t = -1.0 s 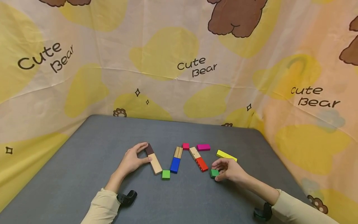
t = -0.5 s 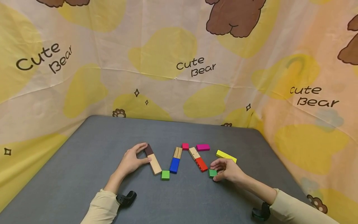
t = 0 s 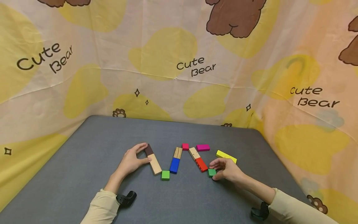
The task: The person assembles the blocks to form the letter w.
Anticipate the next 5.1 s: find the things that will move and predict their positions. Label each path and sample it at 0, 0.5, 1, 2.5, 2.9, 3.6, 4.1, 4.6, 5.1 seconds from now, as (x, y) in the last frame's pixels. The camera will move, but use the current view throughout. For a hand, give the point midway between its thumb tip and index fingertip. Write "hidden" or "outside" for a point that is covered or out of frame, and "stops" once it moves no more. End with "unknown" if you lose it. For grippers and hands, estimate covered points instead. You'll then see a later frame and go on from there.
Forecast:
right hand: (209, 172) (209, 172) (209, 172) (225, 156) (229, 155) (229, 156) (227, 156) stops

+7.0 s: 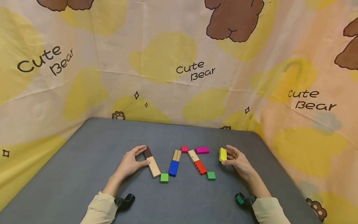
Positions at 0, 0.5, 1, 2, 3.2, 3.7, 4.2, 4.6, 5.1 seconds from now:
long yellow block: (223, 156) (223, 160) (222, 161) (218, 165) stops
right hand: (222, 155) (222, 159) (221, 160) (219, 162) stops

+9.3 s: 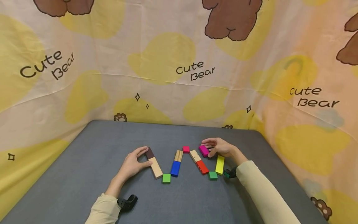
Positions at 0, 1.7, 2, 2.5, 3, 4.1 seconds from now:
magenta rectangular block: (204, 151) (225, 148) (224, 149) stops
right hand: (203, 149) (224, 147) (223, 147) (222, 148) (222, 149) (231, 149)

